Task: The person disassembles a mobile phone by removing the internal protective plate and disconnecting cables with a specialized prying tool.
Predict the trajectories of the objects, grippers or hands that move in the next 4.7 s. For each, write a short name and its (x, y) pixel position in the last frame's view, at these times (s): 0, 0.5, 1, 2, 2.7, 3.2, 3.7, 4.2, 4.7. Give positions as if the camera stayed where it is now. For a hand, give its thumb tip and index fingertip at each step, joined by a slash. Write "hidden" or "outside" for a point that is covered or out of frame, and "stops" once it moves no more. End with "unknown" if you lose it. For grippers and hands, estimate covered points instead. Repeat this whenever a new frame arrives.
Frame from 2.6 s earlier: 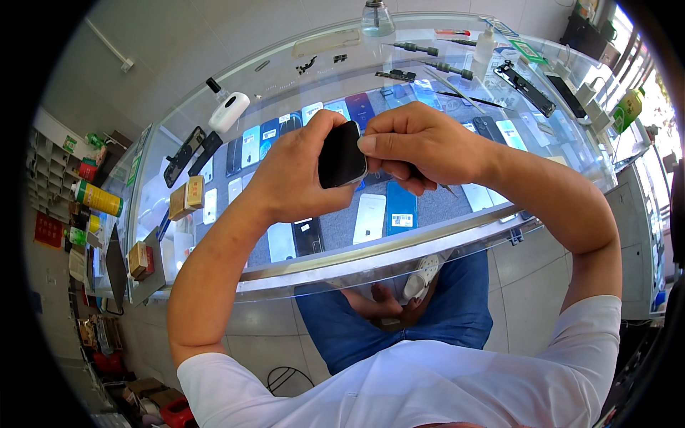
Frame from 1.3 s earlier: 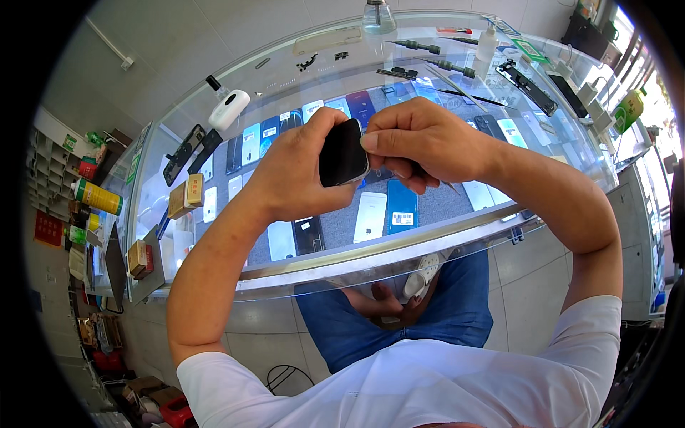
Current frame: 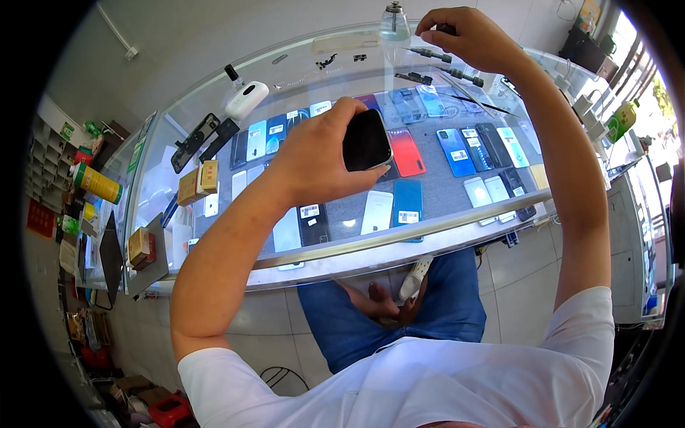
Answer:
black smartphone: (367, 140) (367, 163) (370, 165) (369, 171) (374, 175) (360, 173) (366, 170) (370, 171) (372, 166)
dark green precision screwdriver: (446, 29) (485, 36) (471, 50) (465, 73) stops
small thin metal opening blade: hidden hidden hidden hidden (508, 45) (546, 136) (538, 164) (524, 202) (473, 151)
left hand: (380, 174)/(365, 117) (381, 204)/(372, 133) (381, 207)/(376, 137) (379, 204)/(375, 140) (380, 204)/(381, 145) (348, 207)/(342, 154) (353, 205)/(342, 150) (359, 205)/(347, 151) (357, 200)/(352, 154)
right hand: (430, 40)/(426, 39) (465, 21)/(468, 25) (466, 42)/(466, 44) (463, 64)/(462, 59) (516, 41)/(514, 44) (553, 139)/(550, 133) (525, 201)/(525, 163) (525, 228)/(524, 217) (483, 161)/(478, 152)

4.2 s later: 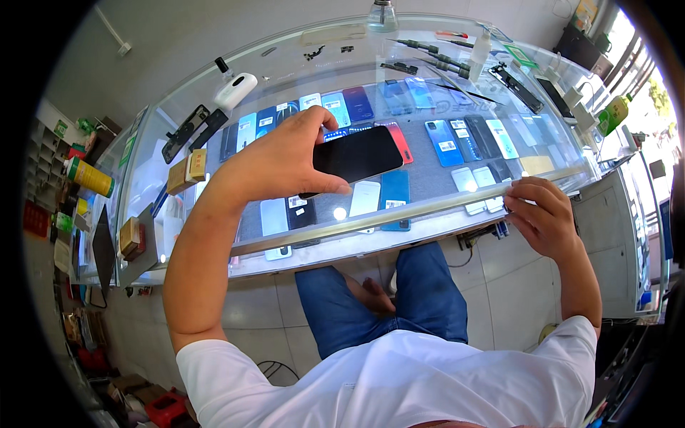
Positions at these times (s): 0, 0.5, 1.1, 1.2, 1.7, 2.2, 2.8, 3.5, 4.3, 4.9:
black smartphone: (353, 156) (355, 151) (352, 145) (349, 133) (353, 127) (354, 127) (359, 135) (361, 120) (374, 122) (373, 120)
small thin metal opening blade: (511, 187) (456, 136) (359, 95) (362, 88) (370, 99) (361, 104) (370, 100) (369, 95) (363, 91) (500, 98)
left hand: (342, 190)/(330, 136) (339, 184)/(336, 139) (346, 188)/(338, 128) (344, 172)/(339, 113) (345, 150)/(347, 105) (346, 147)/(346, 107) (349, 149)/(340, 108) (355, 132)/(344, 71) (361, 136)/(360, 83) (356, 145)/(362, 86)
right hand: (512, 214)/(511, 202) (467, 145)/(462, 137) (368, 96)/(368, 90) (376, 92)/(374, 85) (381, 104)/(383, 95) (377, 108)/(377, 98) (376, 106)/(380, 104) (378, 102)/(381, 101) (366, 94)/(369, 98) (503, 94)/(504, 95)

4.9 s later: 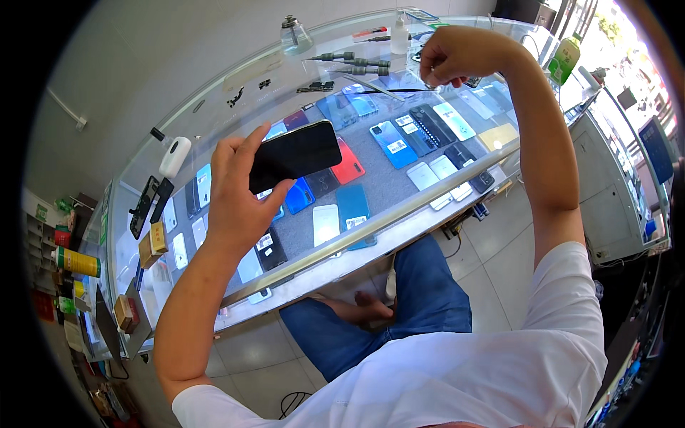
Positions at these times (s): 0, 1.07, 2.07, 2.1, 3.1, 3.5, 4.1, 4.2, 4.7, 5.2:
black smartphone: (294, 155) (264, 132) (257, 140) (257, 140) (277, 144) (286, 152) (282, 152) (284, 153) (291, 160) (300, 172)
left hand: (287, 183)/(272, 126) (269, 160)/(246, 120) (268, 146)/(269, 119) (269, 148)/(269, 119) (300, 179)/(257, 109) (292, 181)/(264, 112) (290, 181)/(263, 112) (290, 181)/(262, 114) (291, 180)/(271, 120) (293, 184)/(288, 130)
right hand: (431, 80)/(434, 80) (283, 106)/(273, 95) (273, 129)/(236, 103) (273, 130)/(236, 104) (291, 139)/(235, 76) (285, 122)/(241, 94) (283, 123)/(243, 105) (281, 124)/(244, 108) (282, 130)/(245, 112) (298, 148)/(254, 86)

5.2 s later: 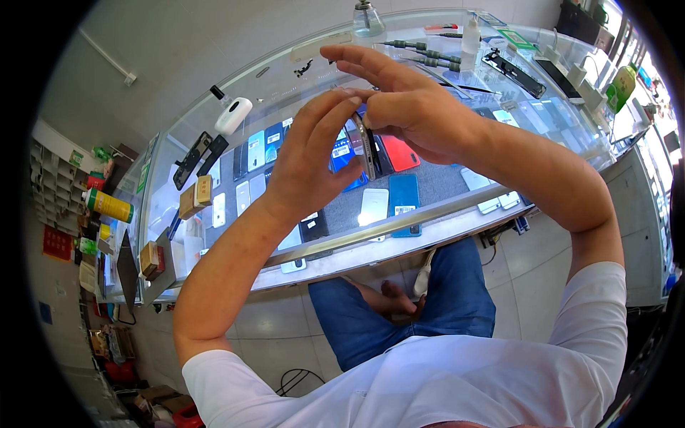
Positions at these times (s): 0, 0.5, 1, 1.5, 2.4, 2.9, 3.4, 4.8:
black smartphone: (368, 147) (371, 149) (375, 152) (374, 142) (381, 147) (363, 126) (352, 118) (358, 125)
left hand: (355, 159)/(363, 103) (356, 160)/(367, 105) (361, 160)/(378, 131) (368, 161)/(389, 153) (375, 165)/(393, 160) (354, 152)/(384, 156) (323, 115)/(314, 79) (327, 159)/(328, 103)
right hand: (373, 121)/(332, 56) (364, 112)/(342, 62) (358, 107)/(343, 71) (358, 109)/(331, 73) (357, 77)/(340, 83) (346, 99)/(336, 118) (347, 141)/(343, 63) (366, 79)/(364, 88)

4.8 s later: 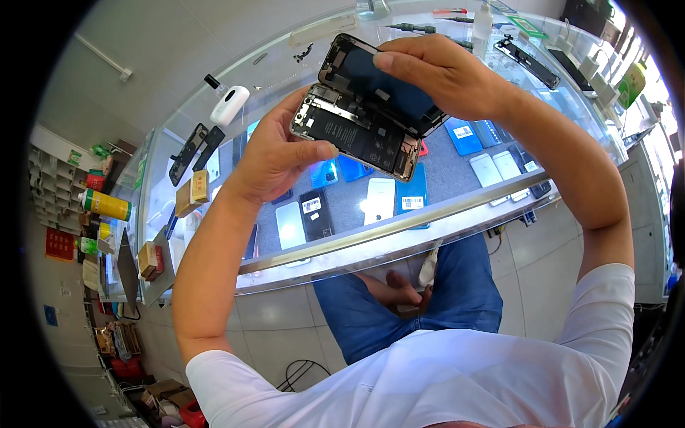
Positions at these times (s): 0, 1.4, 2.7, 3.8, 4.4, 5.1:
black smartphone: (366, 112) (381, 140) (374, 150) (353, 138) stops
left hand: (333, 151)/(332, 89) (338, 187)/(320, 141) (335, 132)/(335, 110) (313, 141)/(313, 120) stops
right hand: (376, 61)/(371, 73) (392, 107)/(367, 90) (445, 183)/(386, 69) (427, 61)/(440, 62) (439, 107)/(435, 94) (443, 109)/(435, 95)

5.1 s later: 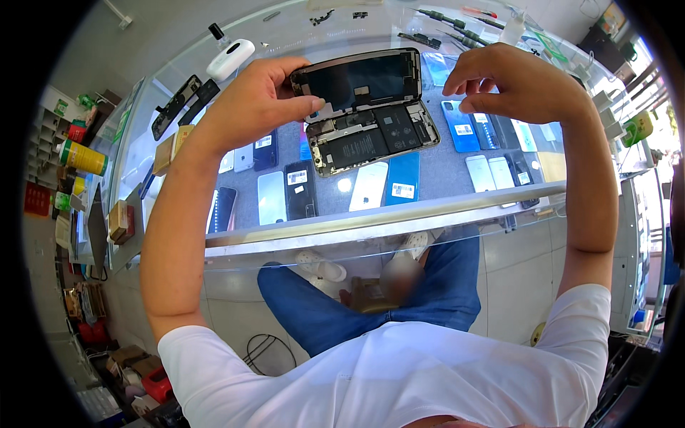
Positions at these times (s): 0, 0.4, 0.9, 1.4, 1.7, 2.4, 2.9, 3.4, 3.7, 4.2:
black smartphone: (364, 112) (364, 113) (364, 114) (365, 113) (366, 113) (356, 112) (366, 114) (348, 116) stops
long silver metal prying tool: (456, 47) (456, 47) (456, 47) (456, 47) (456, 47) (469, 61) (479, 72) (421, 137) (425, 106) (380, 112)
left hand: (320, 107)/(325, 91) (321, 107)/(325, 89) (319, 109)/(325, 88) (323, 108)/(325, 88) (322, 109)/(324, 91) (309, 111)/(314, 89) (323, 110)/(324, 96) (319, 105)/(313, 112) (318, 111)/(326, 100) (312, 110)/(318, 109)
right hand: (462, 105)/(455, 89) (464, 112)/(443, 78) (464, 114)/(442, 83) (463, 115)/(444, 87) (461, 104)/(451, 84) (472, 50)/(484, 48) (504, 90)/(488, 86) (448, 131)/(425, 132) (440, 112)/(421, 107) (415, 118)/(395, 108)

